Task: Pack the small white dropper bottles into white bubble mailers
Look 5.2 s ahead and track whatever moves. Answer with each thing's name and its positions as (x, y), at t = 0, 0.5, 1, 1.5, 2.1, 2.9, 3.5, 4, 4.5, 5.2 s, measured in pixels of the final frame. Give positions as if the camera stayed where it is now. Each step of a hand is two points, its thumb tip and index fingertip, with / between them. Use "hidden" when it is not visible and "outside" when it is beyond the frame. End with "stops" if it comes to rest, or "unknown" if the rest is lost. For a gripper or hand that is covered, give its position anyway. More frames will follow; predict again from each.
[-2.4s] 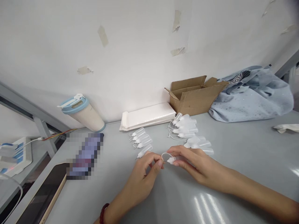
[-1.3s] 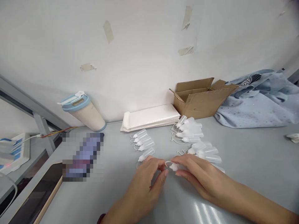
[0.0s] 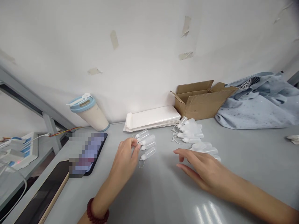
small white dropper bottle: hidden hidden hidden (196, 149) (184, 155) (182, 164) (181, 170) (180, 171) (181, 169) (181, 169)
left hand: (137, 143)/(136, 142) (146, 157)/(150, 154) (145, 153)/(148, 147) (150, 157)/(152, 150) (160, 166)/(164, 154) (165, 164)/(168, 174) (166, 168)/(169, 179) (166, 171)/(169, 182) (164, 169)/(168, 173) (166, 171)/(167, 171)
right hand: (183, 163)/(174, 155) (184, 161)/(178, 159) (195, 141)/(191, 142) (197, 150)/(188, 150) (185, 157)/(176, 149) (182, 160)/(172, 156) (181, 166)/(174, 166) (182, 169)/(174, 168) (182, 168)/(173, 165) (182, 166)/(175, 165)

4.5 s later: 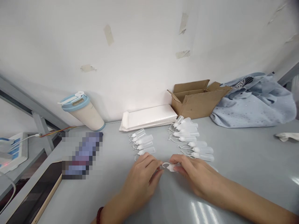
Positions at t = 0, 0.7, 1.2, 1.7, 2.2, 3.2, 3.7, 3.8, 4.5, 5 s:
small white dropper bottle: (177, 168) (176, 168) (176, 171) (175, 167) (149, 142) (145, 146) hidden hidden hidden hidden
small white dropper bottle: hidden hidden hidden hidden (184, 134) (183, 135) (176, 145) (176, 145) (174, 152) (174, 152)
left hand: (160, 168)/(164, 172) (162, 170)/(163, 170) (162, 171)/(165, 179) (160, 168)/(163, 175) (138, 147)/(139, 150) (143, 156)/(141, 145) (152, 157)/(150, 149) (154, 158)/(154, 152) (154, 158)/(158, 163) (154, 159)/(159, 163)
right hand: (178, 166)/(169, 164) (178, 165)/(171, 164) (178, 172)/(170, 171) (177, 168)/(170, 167) (186, 139)/(178, 134) (186, 137)/(180, 132) (183, 145)/(177, 139) (183, 147)/(177, 140) (181, 152)/(174, 148) (181, 152)/(175, 149)

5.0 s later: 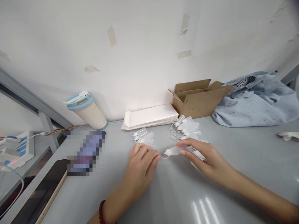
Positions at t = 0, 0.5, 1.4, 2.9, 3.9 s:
small white dropper bottle: (175, 151) (175, 152) (178, 157) (177, 161) (150, 130)
left hand: (156, 157)/(160, 161) (156, 158)/(161, 162) (159, 164)/(167, 167) (161, 164)/(165, 170) (132, 137)/(134, 133)
right hand: (182, 151)/(176, 147) (183, 151)/(176, 149) (187, 155)/(180, 154) (180, 153)/(178, 159) (185, 148)/(181, 141)

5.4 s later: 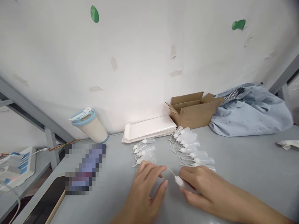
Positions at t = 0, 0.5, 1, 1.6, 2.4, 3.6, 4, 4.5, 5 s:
small white dropper bottle: (185, 184) (183, 184) (183, 183) (183, 182) (183, 188) (183, 186) (175, 177) (146, 157) (147, 156)
left hand: (162, 180)/(168, 170) (159, 173)/(164, 174) (160, 173)/(164, 176) (163, 177)/(167, 185) (166, 180)/(170, 189) (168, 189)/(170, 178) (157, 175)/(160, 182) (133, 150)/(136, 148) (134, 152)/(134, 148)
right hand: (183, 186)/(191, 193) (182, 182)/(194, 192) (178, 180)/(193, 192) (179, 181)/(193, 194) (179, 187)/(187, 204) (180, 186)/(190, 198) (178, 167)/(194, 185) (183, 164)/(199, 176) (201, 177)/(201, 173)

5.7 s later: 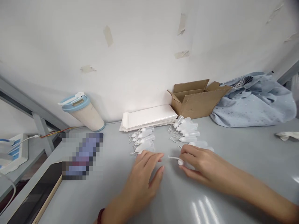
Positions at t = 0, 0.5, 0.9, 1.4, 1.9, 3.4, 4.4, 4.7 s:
small white dropper bottle: (185, 164) (181, 166) (180, 167) (179, 174) (180, 175) (180, 174) (159, 163) (152, 156)
left hand: (160, 166)/(165, 158) (160, 167)/(165, 168) (162, 166)/(165, 172) (164, 163)/(164, 175) (165, 165)/(165, 176) (168, 172)/(169, 184) (144, 167)/(140, 179) (137, 161)/(133, 172)
right hand: (183, 165)/(185, 168) (179, 168)/(181, 170) (176, 168)/(180, 171) (176, 173)/(178, 180) (176, 173)/(180, 184) (176, 173)/(177, 182) (186, 155)/(189, 156) unknown

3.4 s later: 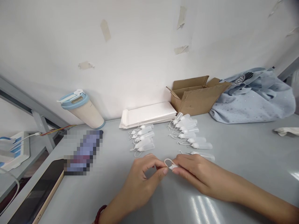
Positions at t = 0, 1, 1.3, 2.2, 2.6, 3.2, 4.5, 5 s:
small white dropper bottle: (178, 169) (158, 159) (151, 152) stops
small white dropper bottle: (204, 157) hidden hidden (184, 161) (178, 160) (177, 160) (175, 167) (176, 160)
left hand: (167, 167)/(167, 178) (143, 162)/(140, 174) (137, 157)/(133, 168) (160, 163)/(162, 155) (158, 163)/(164, 167) (161, 164)/(166, 168) (162, 168)/(167, 176) (161, 163)/(165, 166)
right hand: (174, 168)/(176, 176) (185, 150)/(187, 152) unknown

